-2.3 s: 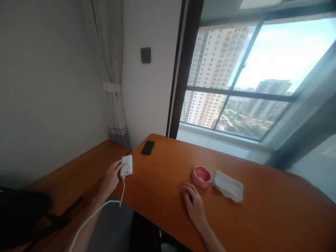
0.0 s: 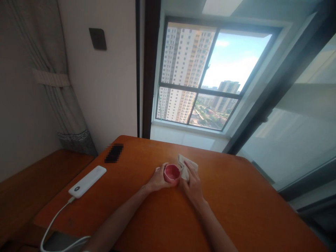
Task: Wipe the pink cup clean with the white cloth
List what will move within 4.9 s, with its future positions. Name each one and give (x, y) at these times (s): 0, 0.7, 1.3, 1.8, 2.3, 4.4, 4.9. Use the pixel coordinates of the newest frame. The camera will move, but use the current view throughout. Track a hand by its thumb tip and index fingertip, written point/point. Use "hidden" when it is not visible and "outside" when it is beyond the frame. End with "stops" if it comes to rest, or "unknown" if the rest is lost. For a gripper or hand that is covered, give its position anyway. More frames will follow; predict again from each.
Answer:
pink faceted cup: (172, 174) (175, 178) (176, 183) stops
white cloth: (187, 167) (182, 180) hidden hidden (181, 189) stops
left hand: (174, 186)/(169, 164) (176, 189)/(178, 169) (177, 192)/(178, 174) (177, 196)/(179, 177) (177, 193)/(178, 175) unknown
right hand: (183, 176)/(182, 164) (181, 171)/(178, 175) unknown

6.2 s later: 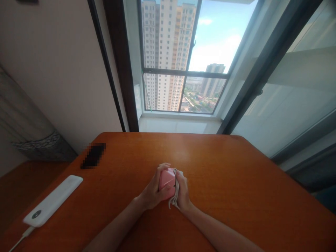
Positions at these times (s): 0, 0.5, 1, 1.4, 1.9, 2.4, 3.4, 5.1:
white cloth: (175, 191) (180, 185) (177, 192) (174, 195) (176, 194) (182, 186) (183, 188) hidden
left hand: (170, 187)/(169, 169) (173, 199)/(172, 172) (170, 201)/(171, 171) (166, 189)/(170, 171) (165, 190)/(168, 165) (170, 211)/(173, 174) (171, 206)/(173, 175) (173, 206)/(171, 172)
right hand: (178, 171)/(171, 175) (180, 167)/(175, 170) (178, 171)/(172, 179) (175, 177)/(170, 184) (177, 174)/(173, 182) (178, 166)/(172, 171) (177, 163)/(171, 173) unknown

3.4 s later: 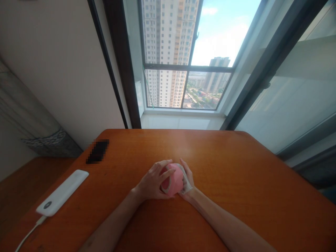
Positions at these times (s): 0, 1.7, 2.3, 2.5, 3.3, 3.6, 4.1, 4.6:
left hand: (174, 199)/(176, 170) (175, 200)/(174, 166) (176, 199)/(173, 165) (176, 199)/(173, 165) (176, 197)/(172, 165) (177, 197)/(172, 165) (177, 196)/(172, 164) (174, 191)/(170, 162)

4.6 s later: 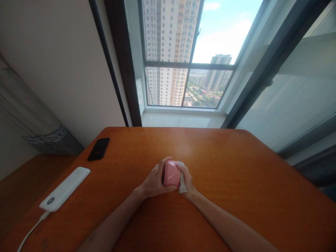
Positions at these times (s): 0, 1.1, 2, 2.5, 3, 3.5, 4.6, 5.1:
left hand: (175, 188)/(171, 159) (176, 188)/(171, 160) (170, 198)/(174, 166) (172, 194)/(175, 165) (173, 196)/(173, 163) (174, 183)/(170, 162) (170, 203)/(172, 163) (172, 196)/(175, 168)

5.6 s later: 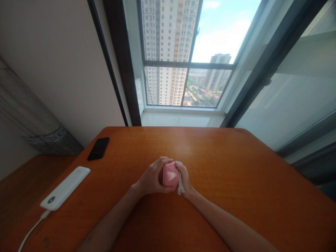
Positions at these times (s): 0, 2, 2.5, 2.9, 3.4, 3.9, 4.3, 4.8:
left hand: (173, 189)/(172, 162) (174, 190)/(172, 161) (172, 180)/(170, 159) (173, 191)/(173, 164) (172, 180)/(174, 163) (168, 164)/(171, 162) (163, 165)/(170, 162) (169, 181)/(175, 167)

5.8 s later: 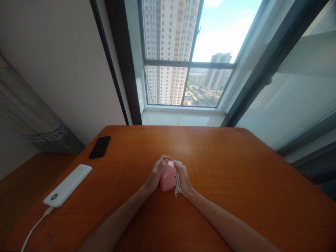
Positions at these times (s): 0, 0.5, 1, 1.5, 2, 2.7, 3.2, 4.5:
left hand: (168, 159)/(172, 162) (170, 177)/(175, 168) (171, 169)/(175, 164) (168, 157)/(172, 162) (168, 174)/(173, 163) (168, 165)/(174, 164) (165, 158)/(171, 163) (169, 163)/(173, 163)

